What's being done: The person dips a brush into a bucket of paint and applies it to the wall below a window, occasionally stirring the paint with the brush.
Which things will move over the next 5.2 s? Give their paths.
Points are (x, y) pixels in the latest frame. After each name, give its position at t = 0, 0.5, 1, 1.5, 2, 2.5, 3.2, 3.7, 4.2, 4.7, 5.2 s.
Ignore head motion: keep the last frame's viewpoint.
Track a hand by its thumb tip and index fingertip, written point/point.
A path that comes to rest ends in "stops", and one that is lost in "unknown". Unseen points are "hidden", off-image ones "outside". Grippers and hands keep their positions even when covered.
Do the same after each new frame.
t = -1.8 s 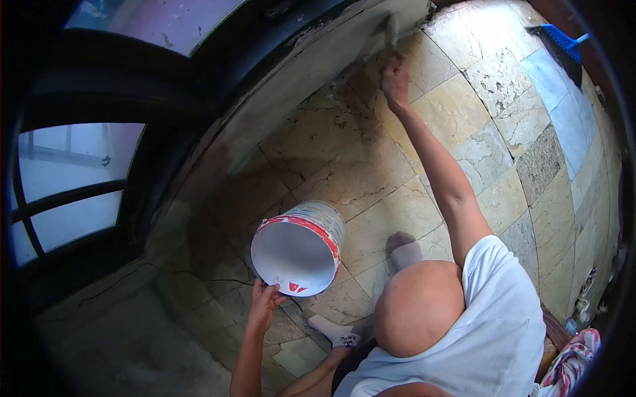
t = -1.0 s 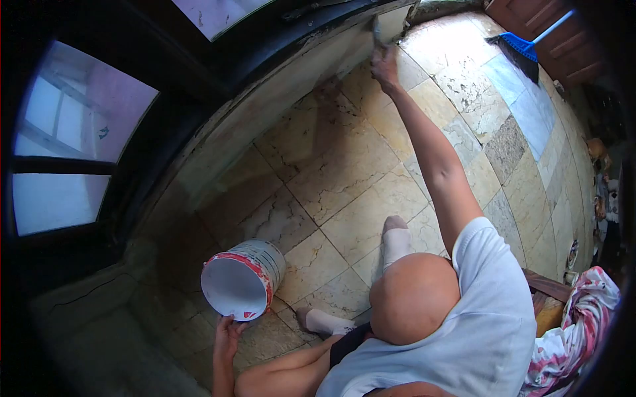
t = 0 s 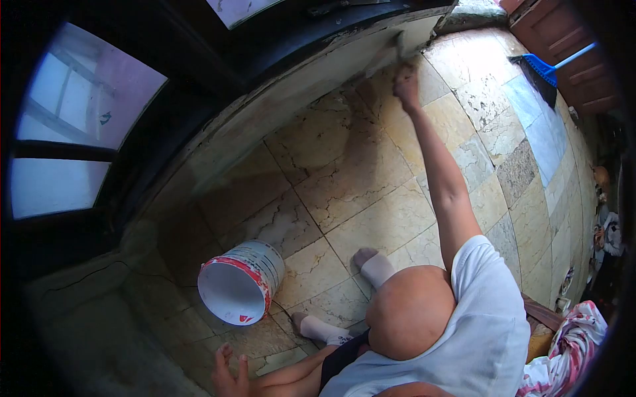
wide paintbrush with wooden handle: (401, 52) (422, 49) (305, 134) (313, 102) (370, 91) (346, 82) (313, 95) (282, 134) (409, 64) (281, 126) (350, 115)
left hand: (242, 357)/(227, 346) (249, 353)/(235, 340) (250, 345)/(237, 333) (254, 341)/(239, 330) (254, 337)/(242, 327) (258, 339)/(243, 329) (258, 335)/(243, 324) (258, 331)/(242, 321) (255, 327)/(241, 314) (264, 312)/(251, 304) (261, 312)/(248, 302)
right hand: (397, 69)/(403, 63) (416, 60)/(421, 57) (325, 158)/(322, 138) (337, 105)/(328, 98) (393, 105)/(382, 95) (364, 90)/(356, 81) (332, 101)/(325, 91) (303, 137)/(292, 133) (419, 80)/(411, 74) (305, 131)/(295, 125) (372, 127)/(361, 120)

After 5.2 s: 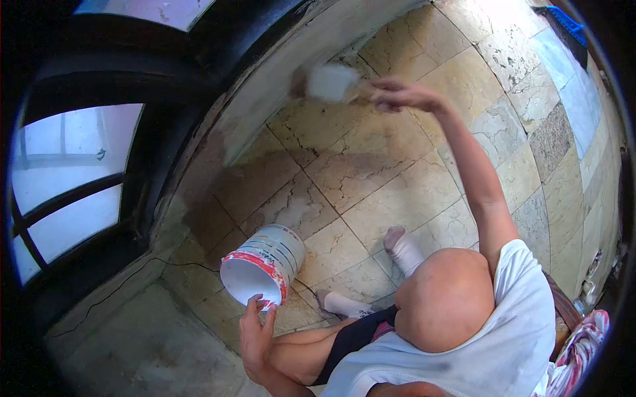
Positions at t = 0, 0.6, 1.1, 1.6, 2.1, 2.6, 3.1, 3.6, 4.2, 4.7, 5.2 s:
wide paintbrush with wooden handle: (348, 87) (356, 53) (275, 122) (368, 65) (309, 81) (331, 84) (387, 31) (319, 86) (462, 5) (360, 48) (403, 20)
right hand: (375, 100)/(364, 90) (377, 59)/(372, 48) (295, 118)/(299, 109) (391, 69)/(391, 63) (329, 75)/(329, 67) (352, 79)/(354, 73) (404, 33)/(404, 31) (344, 72)/(346, 65) (469, 14)/(469, 15) (370, 71)/(372, 64) (428, 27)/(422, 21)

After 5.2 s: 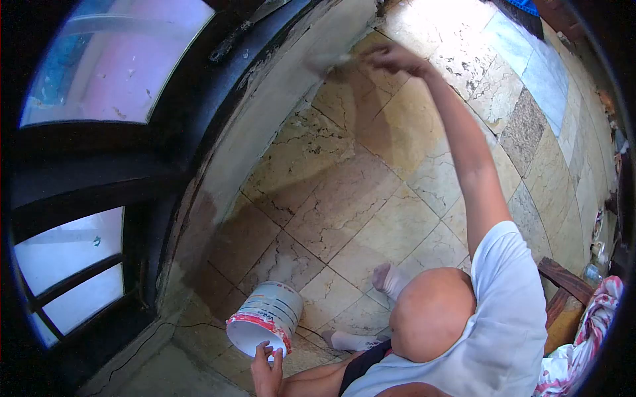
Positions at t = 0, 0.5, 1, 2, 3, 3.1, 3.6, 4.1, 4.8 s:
wide paintbrush with wooden handle: (345, 61) (379, 14) (374, 39) (319, 66) (285, 175) (290, 134) (363, 43) (239, 241) (373, 44)
left hand: (279, 352)/(268, 343) (282, 358)/(271, 349) (279, 365)/(268, 357) (280, 362)/(268, 354) (278, 360)/(269, 352) (281, 360)/(268, 353) (280, 365)/(267, 357) (280, 379)/(267, 372) (277, 374)/(265, 368)
right hand: (371, 62)/(364, 55) (378, 31)/(382, 28) (384, 58)/(386, 54) (342, 73)/(334, 64) (313, 178)/(302, 168) (315, 139)/(308, 128) (366, 59)/(370, 54) (263, 245)/(255, 237) (382, 62)/(383, 58)

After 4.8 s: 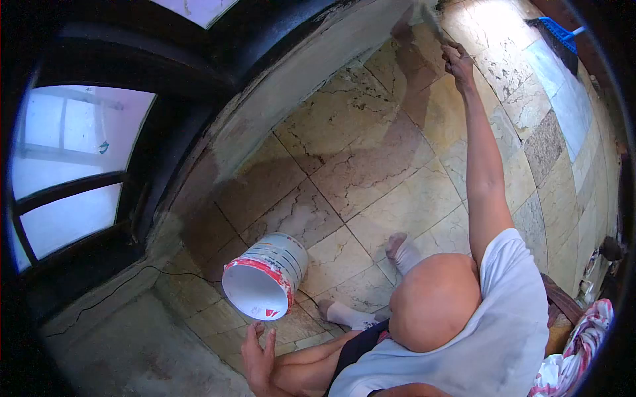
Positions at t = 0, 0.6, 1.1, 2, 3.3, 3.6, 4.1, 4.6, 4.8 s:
wide paintbrush with wooden handle: (435, 28) (305, 163) (456, 25) (451, 15) (461, 7) (386, 45) (377, 61) (404, 98) (304, 174)
left hand: (273, 333)/(260, 325) (278, 332)/(263, 323) (275, 314)/(262, 307) (274, 313)/(263, 305) (273, 315)/(261, 306) (276, 313)/(263, 305) (268, 323)/(255, 312) (245, 333)/(244, 328) (275, 336)/(272, 335)
right hand: (440, 44)/(441, 42) (334, 172)/(323, 159) (454, 36)/(456, 36) (448, 25)/(451, 26) (463, 20)/(464, 18) (392, 72)/(394, 68) (398, 65)/(392, 58) (429, 121)/(423, 111) (339, 183)/(331, 173)

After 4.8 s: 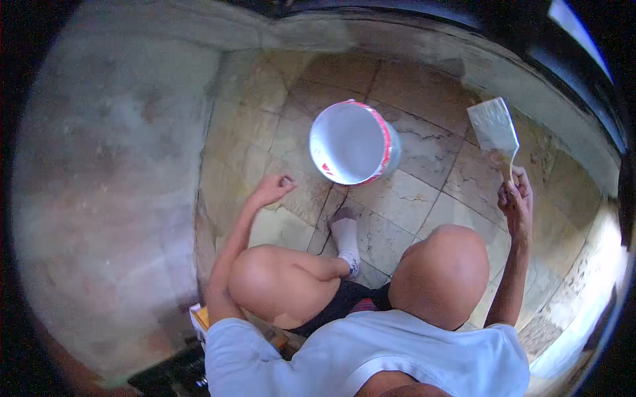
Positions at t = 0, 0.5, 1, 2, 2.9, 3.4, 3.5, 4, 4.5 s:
wide paintbrush with wooden handle: (500, 145) (464, 125) (468, 131) (321, 134) (336, 139) (369, 155) (371, 149) (391, 148) (366, 164)
white paint bucket with red rim: (354, 143) (354, 143) (354, 143) (354, 143) (357, 151) (380, 164) stops
thin black cord: hidden (284, 93) (268, 74) (281, 106) (263, 95) stops
left hand: (295, 188)/(290, 184) (345, 201)/(333, 195) (322, 208)/(313, 205) (268, 226)/(269, 231) (311, 166)/(325, 155) (329, 202)/(349, 192) (328, 199)/(345, 192) (326, 171)/(335, 167) (323, 161)/(329, 164)
right hand: (509, 180)/(509, 169) (478, 158)/(478, 146) (483, 169)/(483, 155) (325, 141)/(334, 130) (338, 151)/(340, 144) (372, 163)/(374, 157) (374, 157)/(377, 152) (433, 136)/(421, 149) (376, 158)/(380, 168)

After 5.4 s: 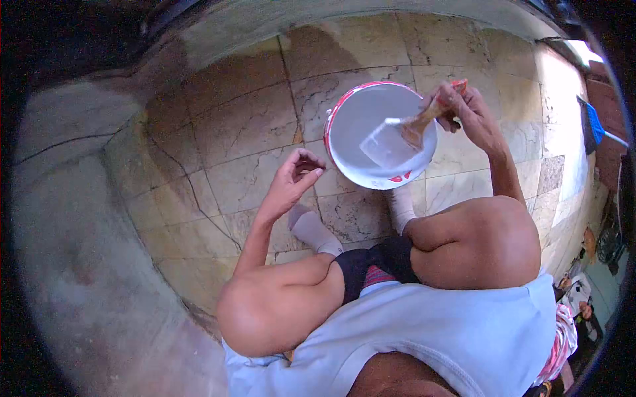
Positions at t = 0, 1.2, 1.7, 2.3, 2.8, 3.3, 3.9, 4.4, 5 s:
wide paintbrush with wooden handle: (410, 129) (384, 149) (394, 147) (388, 144) (408, 21) outside (345, 6) (488, 22) (346, 23)
white paint bucket with red rim: (380, 137) (344, 160) stops
left hand: (319, 170)/(317, 161) (315, 217)/(310, 188) (254, 240)/(252, 233) (237, 278)/(224, 257) (240, 271)/(225, 249) (242, 269)/(225, 247) (242, 261)/(233, 246) (245, 261)/(231, 240) (241, 262)/(226, 245)
right hand: (440, 89)/(427, 110) (427, 139)/(409, 134) (434, 140)/(415, 135) (435, 160)/(413, 150) (440, 40)/(428, 41) (393, 9)/(387, 5) (366, 14)/(361, 12) (488, 40)/(487, 34) (368, 35)/(361, 27)

